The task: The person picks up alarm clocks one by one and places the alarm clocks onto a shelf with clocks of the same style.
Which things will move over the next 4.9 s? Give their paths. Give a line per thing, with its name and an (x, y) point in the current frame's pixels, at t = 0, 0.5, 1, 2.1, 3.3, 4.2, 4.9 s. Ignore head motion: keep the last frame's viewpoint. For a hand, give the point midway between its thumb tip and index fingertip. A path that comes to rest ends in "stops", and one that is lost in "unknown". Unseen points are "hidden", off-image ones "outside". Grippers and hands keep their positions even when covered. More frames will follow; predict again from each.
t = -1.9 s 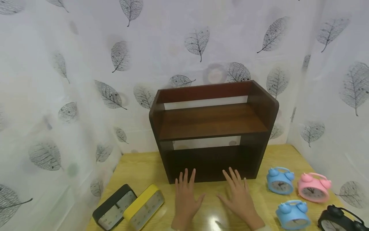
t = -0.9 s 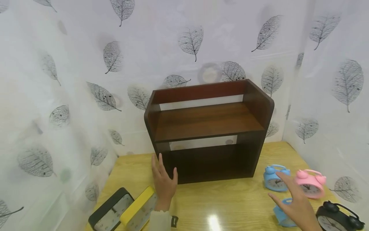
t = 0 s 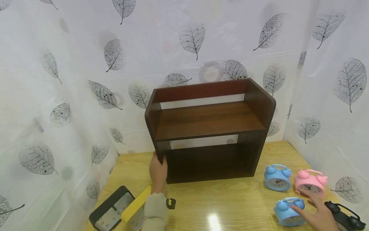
light blue twin-bell alarm clock: (290, 213) (289, 213) (279, 208) (276, 207) (270, 205) (262, 178) (255, 155)
right hand: (295, 195) (289, 203) (279, 198) (277, 203) (276, 204) (269, 180) (261, 157)

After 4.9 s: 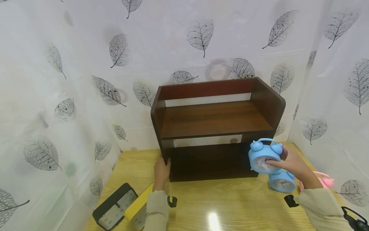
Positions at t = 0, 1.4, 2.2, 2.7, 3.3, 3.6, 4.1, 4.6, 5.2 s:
light blue twin-bell alarm clock: (265, 157) (246, 124) (225, 114) (212, 112) (208, 114) (209, 114) (204, 115) (194, 112) (181, 110)
right hand: (267, 158) (249, 120) (227, 110) (214, 107) (210, 109) (211, 110) (207, 113) (196, 111) (183, 107)

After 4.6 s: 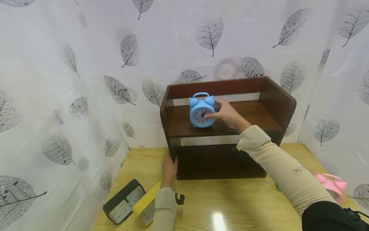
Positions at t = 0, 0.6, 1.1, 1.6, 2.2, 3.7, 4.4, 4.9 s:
light blue twin-bell alarm clock: (202, 112) (189, 109) (184, 110) (184, 111) (182, 112) stops
right hand: (204, 110) (191, 106) (186, 106) (185, 107) stops

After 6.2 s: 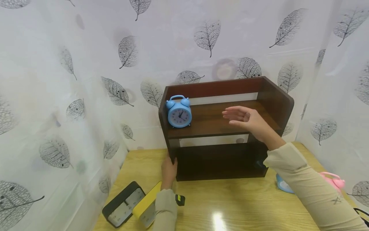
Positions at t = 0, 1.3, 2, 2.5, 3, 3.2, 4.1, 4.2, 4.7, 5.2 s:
light blue twin-bell alarm clock: (284, 184) (284, 184) (284, 184) (284, 184) (294, 177) (292, 177) (287, 179) stops
right hand: (227, 117) (296, 153) (299, 164) (296, 168) (292, 173) (292, 175) (291, 181) (291, 181) (290, 184) (288, 183)

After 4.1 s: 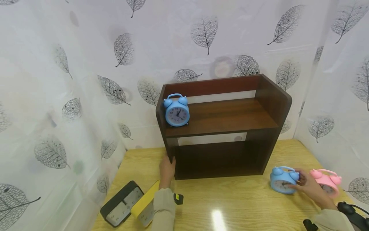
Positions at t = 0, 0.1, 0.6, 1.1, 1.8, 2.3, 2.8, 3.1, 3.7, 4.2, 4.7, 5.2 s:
light blue twin-bell alarm clock: (284, 180) (284, 181) (283, 181) (283, 181) (281, 182) (281, 182) (280, 182) (280, 182) (280, 180) (283, 173) (281, 166) (278, 155)
right hand: (289, 179) (288, 179) (287, 182) (285, 180) (281, 182) (283, 183) (283, 182) (283, 183) (281, 180) (285, 173) (283, 168) (281, 156)

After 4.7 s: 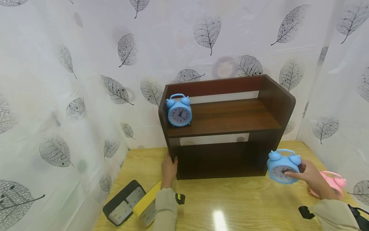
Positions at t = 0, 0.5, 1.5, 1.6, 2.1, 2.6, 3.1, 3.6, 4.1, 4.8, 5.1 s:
light blue twin-bell alarm clock: (284, 167) (281, 156) (261, 123) (258, 120) (238, 115) (223, 112) (213, 111) (209, 111) (206, 110) stops
right hand: (286, 169) (284, 157) (264, 121) (261, 118) (240, 111) (225, 109) (215, 109) (211, 108) (208, 107) stops

